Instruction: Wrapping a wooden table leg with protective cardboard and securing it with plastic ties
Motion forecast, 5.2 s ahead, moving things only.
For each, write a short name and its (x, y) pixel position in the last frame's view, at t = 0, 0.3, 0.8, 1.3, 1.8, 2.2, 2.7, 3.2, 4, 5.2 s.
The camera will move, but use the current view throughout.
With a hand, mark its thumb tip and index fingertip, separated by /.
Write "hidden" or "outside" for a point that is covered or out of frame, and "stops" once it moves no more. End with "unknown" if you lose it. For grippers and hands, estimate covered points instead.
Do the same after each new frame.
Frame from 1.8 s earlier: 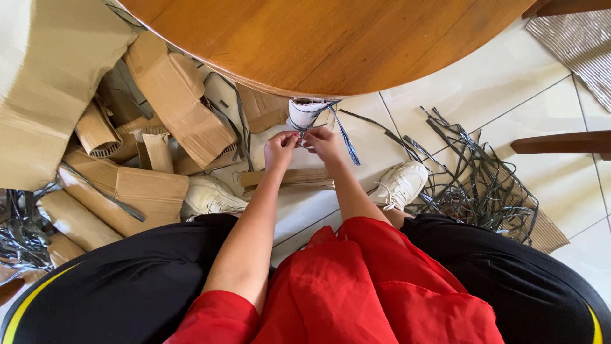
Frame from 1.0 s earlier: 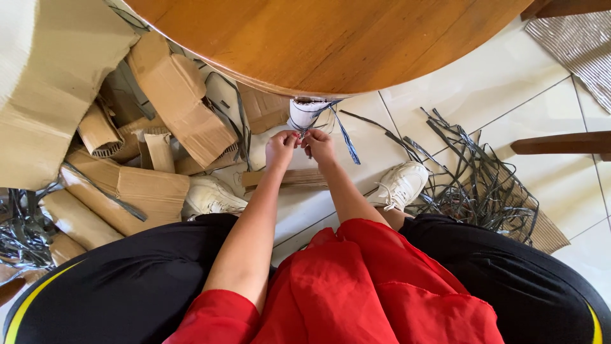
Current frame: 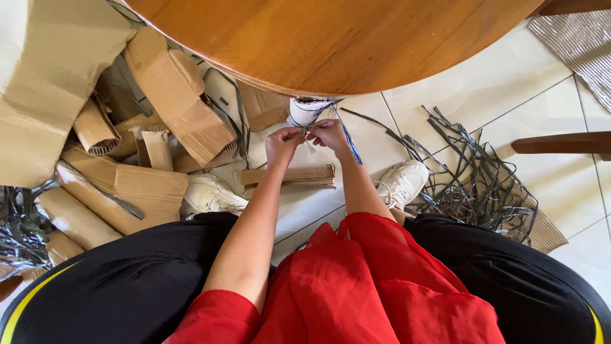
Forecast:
right hand: (312, 131)/(310, 130) (310, 133)/(309, 134) (305, 141)/(304, 147) (302, 144)/(305, 148) (307, 140)/(307, 133) stops

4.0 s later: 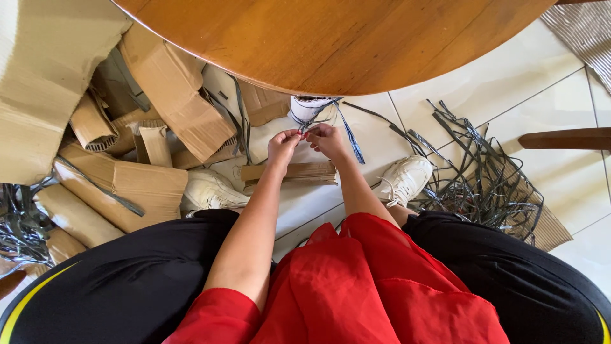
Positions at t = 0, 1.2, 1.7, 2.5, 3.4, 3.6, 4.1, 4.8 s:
left hand: (300, 136)/(299, 132) (301, 136)/(301, 132) (299, 131)/(300, 129) (300, 133)/(301, 131) (301, 132)/(300, 136) (298, 128)/(299, 131) (296, 123)/(297, 125) (284, 146)/(283, 141)
right hand: (305, 135)/(308, 132) (308, 136)/(307, 130) (311, 135)/(309, 133) (306, 129)/(308, 126) (304, 134)/(307, 126) (305, 128)/(309, 124) (306, 131)/(310, 129) (315, 155)/(317, 148)

